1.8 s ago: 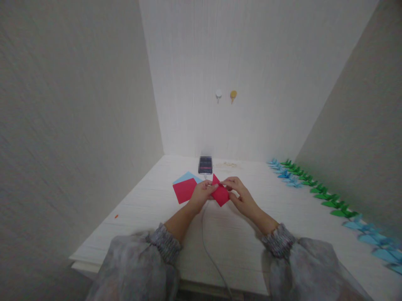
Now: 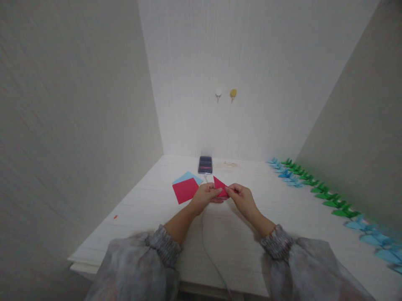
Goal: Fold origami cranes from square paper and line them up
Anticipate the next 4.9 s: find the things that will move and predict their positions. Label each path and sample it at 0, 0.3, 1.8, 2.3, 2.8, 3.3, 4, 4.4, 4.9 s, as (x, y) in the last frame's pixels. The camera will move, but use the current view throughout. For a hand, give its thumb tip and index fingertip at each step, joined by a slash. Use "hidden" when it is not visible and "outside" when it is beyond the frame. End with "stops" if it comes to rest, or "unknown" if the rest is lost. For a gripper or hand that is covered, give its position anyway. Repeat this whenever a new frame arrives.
left hand: (224, 189)/(225, 190) (225, 192)/(226, 190) (224, 191)/(221, 197) (223, 190)/(222, 199) (223, 190)/(220, 197) (225, 193)/(221, 200) (223, 187)/(222, 190) (221, 186)/(218, 188) (218, 184)/(215, 189)
right hand: (227, 188)/(227, 195) (227, 188)/(228, 194) (229, 186)/(227, 191) (229, 186)/(228, 191) (228, 186)/(228, 191) (224, 188)/(223, 193) (223, 189)/(231, 186) (225, 186)/(226, 185) (226, 186)/(224, 191)

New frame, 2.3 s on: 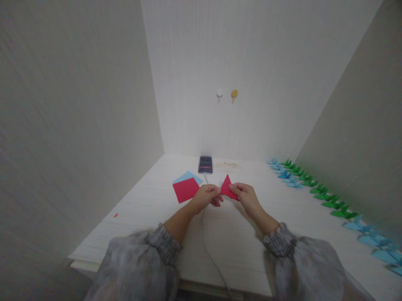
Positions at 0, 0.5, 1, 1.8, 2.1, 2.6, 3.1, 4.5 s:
red origami paper: (227, 188) (227, 188) (223, 190) (219, 183) (218, 182) (217, 181) (217, 182) (222, 189)
left hand: (224, 189)/(222, 198) (224, 190)/(220, 197) (226, 193)/(221, 199) (224, 186)/(222, 190) (221, 185)/(219, 188) (219, 183)/(216, 188) (219, 184)/(216, 189) (225, 194)/(220, 199)
right hand: (230, 185)/(228, 191) (229, 186)/(228, 191) (225, 188)/(224, 193) (224, 189)/(231, 185) (225, 186)/(227, 185) (227, 185)/(225, 191) (224, 188)/(226, 195) (222, 198)/(222, 203)

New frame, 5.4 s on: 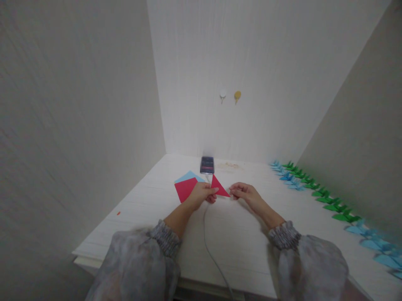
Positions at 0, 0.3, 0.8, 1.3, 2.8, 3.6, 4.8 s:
red origami paper: (219, 188) (224, 191) (227, 185) (228, 185) (224, 192) (225, 186) (226, 183)
left hand: (220, 188)/(213, 193) (223, 195)/(219, 198) (220, 185)/(222, 187) (221, 186)/(220, 185) (223, 186)/(221, 186) (221, 183)/(216, 176) (225, 189)/(219, 177)
right hand: (233, 191)/(230, 190) (227, 198)/(222, 193) (229, 192)/(226, 189) (231, 190)/(226, 187) (229, 187)/(226, 191) (232, 191)/(224, 188) (232, 183)/(232, 189)

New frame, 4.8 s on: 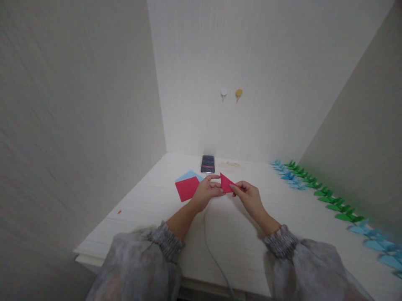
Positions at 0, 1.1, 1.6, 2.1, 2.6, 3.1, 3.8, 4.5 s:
right hand: (232, 185)/(233, 190) (234, 184)/(233, 189) (232, 184)/(232, 189) (232, 185)/(234, 189) (230, 185)/(233, 190) (228, 189)/(233, 180) (232, 185)/(233, 185) (233, 185)/(238, 180)

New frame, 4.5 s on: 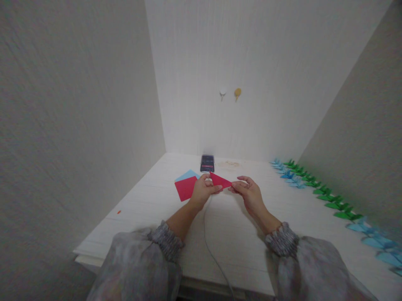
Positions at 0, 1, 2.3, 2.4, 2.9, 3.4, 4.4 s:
red origami paper: (219, 181) (220, 184) (232, 192) (231, 192) (231, 199) (227, 189) (226, 188)
left hand: (224, 186)/(214, 178) (223, 191)/(214, 181) (226, 195)/(220, 184) (226, 193)/(219, 182) (225, 197)/(219, 185) (223, 190)/(215, 181) (225, 185)/(227, 182)
right hand: (233, 184)/(238, 179) (237, 183)/(238, 180) (226, 192)/(226, 194) (226, 191)/(226, 192) (233, 186)/(232, 186) (228, 187)/(225, 192) (226, 190)/(223, 186)

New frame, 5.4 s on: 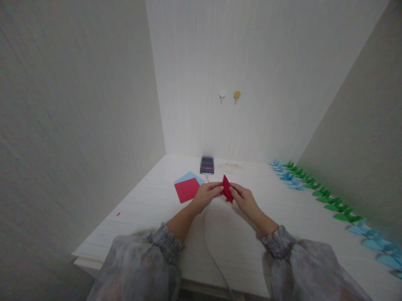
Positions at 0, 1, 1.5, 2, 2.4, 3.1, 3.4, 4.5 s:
red origami paper: (227, 190) (229, 194) (228, 196) (226, 197) (226, 198) (228, 198) (225, 195) (220, 196)
left hand: (225, 188)/(228, 184) (227, 194)/(228, 185) (226, 190)/(221, 178) (226, 194)/(220, 178) (226, 197)/(222, 181) (227, 193)/(224, 192) (226, 190)/(223, 187) (220, 187)/(218, 187)
right hand: (229, 189)/(224, 184) (231, 192)/(225, 184) (233, 194)/(223, 189) (228, 188)/(224, 187) (226, 190)/(224, 192) (228, 188)/(225, 190) (227, 189)/(226, 189) (229, 189)/(229, 196)

